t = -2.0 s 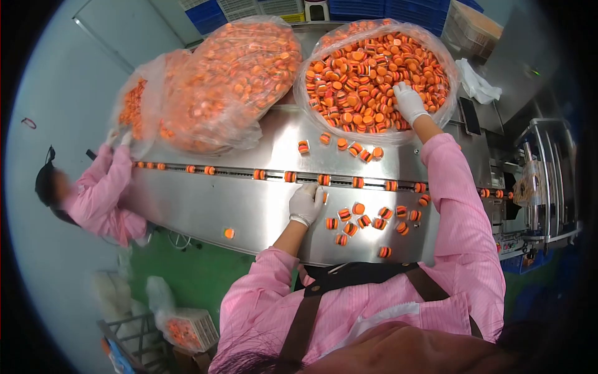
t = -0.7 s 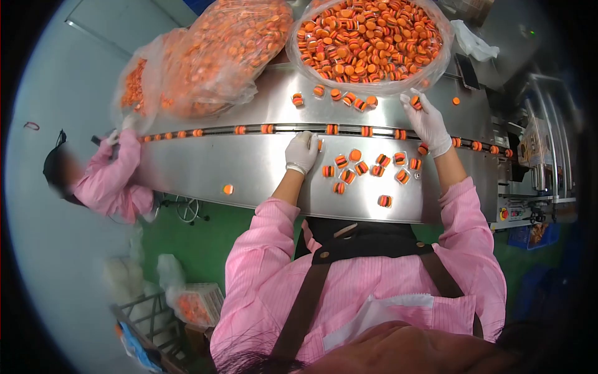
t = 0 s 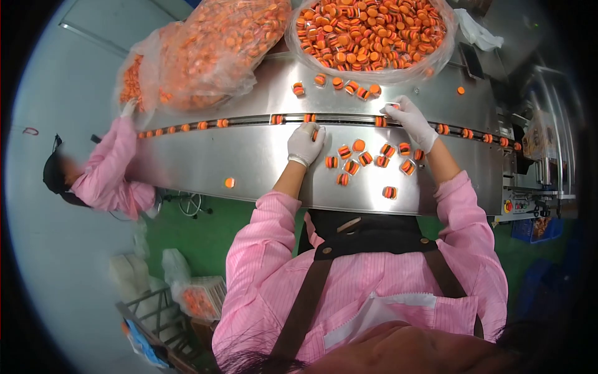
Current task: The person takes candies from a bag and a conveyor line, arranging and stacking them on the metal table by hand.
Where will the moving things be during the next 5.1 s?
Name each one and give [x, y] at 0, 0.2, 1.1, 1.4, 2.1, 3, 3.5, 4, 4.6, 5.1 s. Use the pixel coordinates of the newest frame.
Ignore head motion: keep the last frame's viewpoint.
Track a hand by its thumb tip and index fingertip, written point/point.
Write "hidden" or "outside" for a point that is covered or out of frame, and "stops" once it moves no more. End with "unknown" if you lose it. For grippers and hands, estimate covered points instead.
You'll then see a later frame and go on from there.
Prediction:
orange burger-shaped candy: [395, 108] [382, 109] hidden hidden hidden hidden hidden hidden hidden hidden
orange burger-shaped candy: [405, 149] [405, 149] [401, 154] [399, 127] hidden hidden hidden hidden hidden hidden
orange burger-shaped candy: [388, 151] [388, 151] [388, 151] [388, 151] [388, 151] [441, 132] [396, 138] [384, 151] [388, 145] [391, 143]
orange burger-shaped candy: hidden hidden hidden hidden hidden [428, 139] [389, 150] [382, 170] stops
orange burger-shaped candy: [419, 154] [419, 154] [419, 154] [419, 154] [419, 154] [419, 154] [398, 165] [396, 164] stops
right hand: [387, 106]/[389, 103] [375, 110]/[383, 108] [400, 162]/[399, 152] [397, 135]/[396, 127] [385, 143]/[383, 135] [437, 135]/[441, 122] [393, 143]/[394, 129] [383, 158]/[383, 145] [387, 152]/[387, 142] [389, 151]/[389, 141]

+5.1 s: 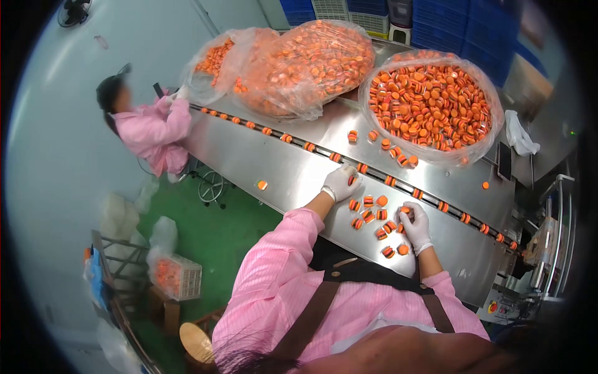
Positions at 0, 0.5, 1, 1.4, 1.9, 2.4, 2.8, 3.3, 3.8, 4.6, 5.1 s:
orange burger-shaped candy: [351, 180] [350, 180] [350, 181] [351, 182] [351, 183] [351, 183] [351, 183] [354, 182] [354, 183] [335, 156] hidden
left hand: [359, 181]/[354, 175] [359, 179]/[355, 175] [359, 180]/[355, 177] [360, 181]/[356, 179] [359, 183]/[356, 180] [358, 183]/[354, 181] [357, 182]/[352, 181] [361, 183]/[356, 181] [362, 184]/[357, 179] [333, 156]/[335, 152] [356, 133]/[351, 122]
right hand: [401, 214]/[404, 206] [398, 217]/[404, 208] [399, 216]/[406, 204] [400, 217]/[409, 206] [400, 218]/[409, 206] [400, 216]/[408, 205] [401, 216]/[409, 204] [407, 214]/[415, 203] stops

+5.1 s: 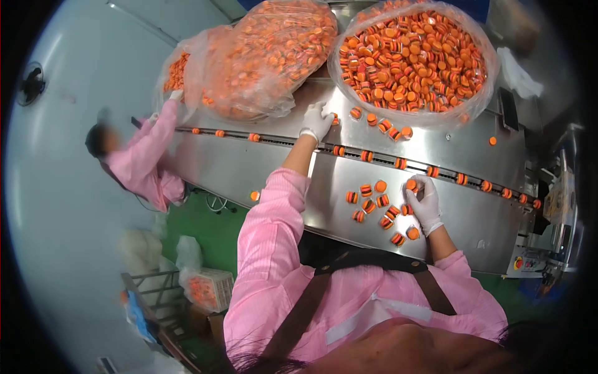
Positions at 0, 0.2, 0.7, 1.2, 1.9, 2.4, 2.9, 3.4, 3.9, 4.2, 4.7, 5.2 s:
orange burger-shaped candy: [411, 185] [411, 185] [412, 183] [397, 159] hidden hidden hidden hidden hidden hidden hidden hidden
orange burger-shaped candy: [335, 120] [335, 121] [330, 148] hidden hidden hidden hidden hidden hidden hidden hidden hidden
orange burger-shaped candy: [355, 113] [355, 113] [355, 113] [359, 113] [312, 110] [295, 144] hidden hidden hidden hidden hidden hidden
orange burger-shaped candy: [372, 119] [372, 119] [372, 119] [372, 119] [372, 119] [372, 119] [375, 120] [293, 131] hidden hidden hidden hidden
orange burger-shaped candy: [394, 134] [394, 134] [394, 134] [394, 134] [394, 134] [394, 134] [394, 134] [397, 132] [322, 140] [310, 146] hidden hidden
orange burger-shaped candy: [406, 132] [406, 132] [406, 132] [406, 132] [410, 128] [386, 143] hidden hidden hidden hidden hidden hidden
orange burger-shaped candy: [352, 197] [352, 197] [352, 197] [352, 197] [352, 197] [352, 197] [352, 197] [352, 197] [352, 197] [352, 197] [352, 197] [343, 180]
left hand: [331, 114]/[323, 103] [338, 125]/[340, 120] [328, 140]/[324, 139] [357, 124]/[362, 115] [313, 108]/[315, 103] [292, 140]/[284, 138] [376, 124]/[376, 116] [292, 127]/[295, 123] [322, 148]/[315, 145] [289, 135]/[287, 138] [349, 185]/[347, 177] [344, 181]/[344, 178]
right hand: [408, 192]/[413, 180] [408, 192]/[413, 180] [408, 192]/[416, 184] [397, 162]/[400, 157] [407, 132]/[408, 121] [387, 148]/[392, 142] [394, 141]/[400, 135] [396, 133]/[398, 128] [322, 143]/[324, 136] [312, 147]/[311, 141] [386, 114]/[383, 106] [383, 136]/[382, 126]

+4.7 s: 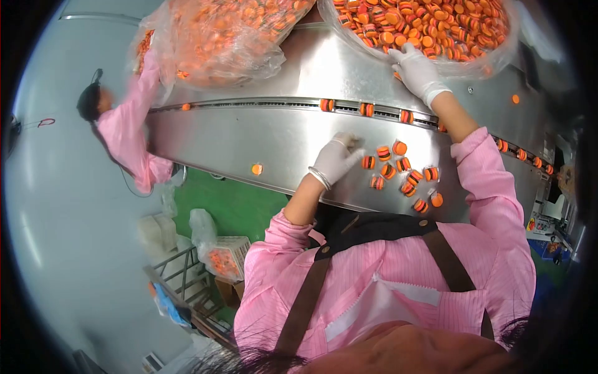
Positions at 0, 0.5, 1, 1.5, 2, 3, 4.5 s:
orange burger-shaped candy: [398, 75] [402, 87] [388, 104] [404, 115] hidden hidden hidden
orange burger-shaped candy: [368, 162] [352, 144] [339, 106] hidden hidden hidden hidden
orange burger-shaped candy: [384, 153] [384, 153] [384, 153] [380, 151] [332, 104] hidden hidden
orange burger-shaped candy: [388, 171] [388, 171] [388, 171] [388, 171] [388, 171] [307, 104] hidden
orange burger-shaped candy: [403, 165] [403, 165] [403, 165] [403, 165] [403, 165] [393, 156] hidden
orange burger-shaped candy: [377, 182] [377, 182] [377, 182] [377, 182] [377, 182] [377, 182] [311, 101]
orange burger-shaped candy: [415, 178] [415, 178] [415, 178] [415, 178] [415, 178] [415, 178] [368, 110]
left hand: [361, 152]/[358, 141] [355, 147]/[355, 142] [335, 100]/[324, 93] [385, 155]/[386, 144] [328, 102]/[329, 96] [305, 104]/[303, 102] [312, 105]/[306, 93]
right hand: [399, 64]/[393, 54] [396, 90]/[394, 77] [385, 111]/[387, 100] [404, 114]/[411, 106] [394, 146]/[403, 140] [397, 166]/[392, 157] [368, 114]/[366, 107]

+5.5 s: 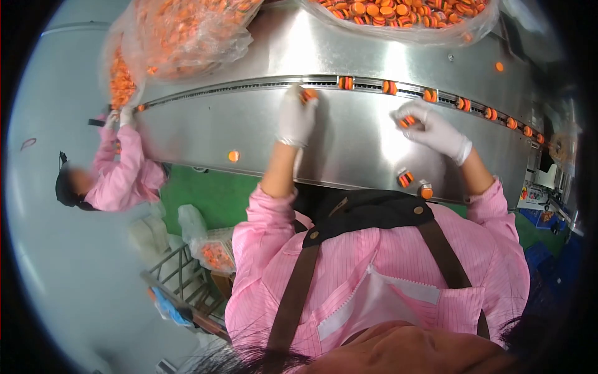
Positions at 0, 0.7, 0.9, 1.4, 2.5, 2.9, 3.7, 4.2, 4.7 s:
orange burger-shaped candy: [406, 178] [387, 160] [387, 154] [300, 83] hidden hidden hidden hidden hidden
orange burger-shaped candy: [426, 192] [426, 192] [402, 166] [360, 97] hidden hidden hidden hidden hidden
orange burger-shaped candy: hidden hidden hidden hidden [311, 11] [328, 74] hidden hidden hidden
orange burger-shaped candy: hidden hidden hidden hidden [354, 5] [360, 28] hidden hidden hidden
orange burger-shaped candy: hidden hidden hidden hidden hidden hidden [328, 10] [324, 71] hidden
orange burger-shaped candy: hidden hidden hidden hidden hidden hidden outside [376, 47] hidden
left hand: [314, 100]/[304, 87] [391, 158]/[386, 140] [386, 162]/[390, 153] [304, 89]/[301, 84] [318, 15]/[312, 10] [321, 73]/[318, 73] [337, 17]/[327, 8] [324, 75]/[323, 63] [331, 3]/outside
right hand: [406, 132]/[398, 120] [385, 112]/[381, 97] [412, 179]/[399, 172] [369, 110]/[368, 103] [353, 8]/outside [359, 32]/[354, 27] outside [374, 49]/[383, 42] [391, 16]/[389, 9]

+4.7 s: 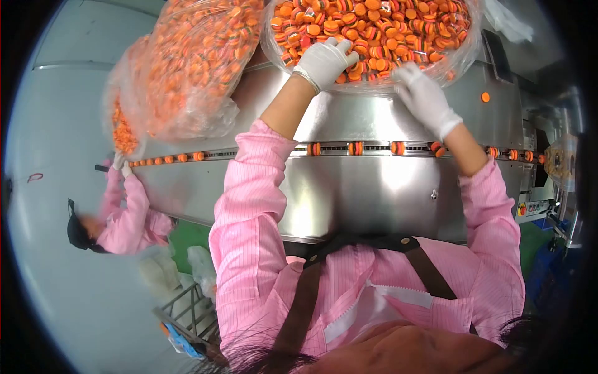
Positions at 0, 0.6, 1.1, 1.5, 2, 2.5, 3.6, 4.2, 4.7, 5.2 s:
orange burger-shaped candy: [350, 51] [272, 124] [287, 152] hidden hidden hidden hidden hidden hidden hidden
orange burger-shaped candy: hidden [389, 58] [375, 152] hidden hidden hidden hidden hidden hidden hidden
orange burger-shaped candy: hidden hidden hidden hidden [348, 82] [300, 172] [300, 178] [302, 177] stops
orange burger-shaped candy: hidden hidden hidden hidden [381, 68] [397, 116] [362, 253] stops
orange burger-shaped candy: hidden hidden hidden hidden hidden hidden [328, 56] [350, 145] [361, 211] [361, 211]
left hand: [334, 68]/[352, 56] [269, 126]/[268, 116] [281, 149]/[284, 146] [330, 104]/[314, 92] [353, 82]/[346, 75] [306, 175]/[300, 174] [305, 180]/[298, 178] [308, 182]/[301, 180] [311, 181]/[301, 177] [332, 98]/[335, 82]
right hand: [399, 87]/[397, 77] [392, 61]/[387, 51] [383, 157]/[380, 152] [387, 95]/[385, 87] [385, 71]/[380, 58] [402, 108]/[392, 96] [334, 60]/[328, 46] [356, 211]/[367, 185] [392, 108]/[389, 105] [402, 103]/[399, 94]

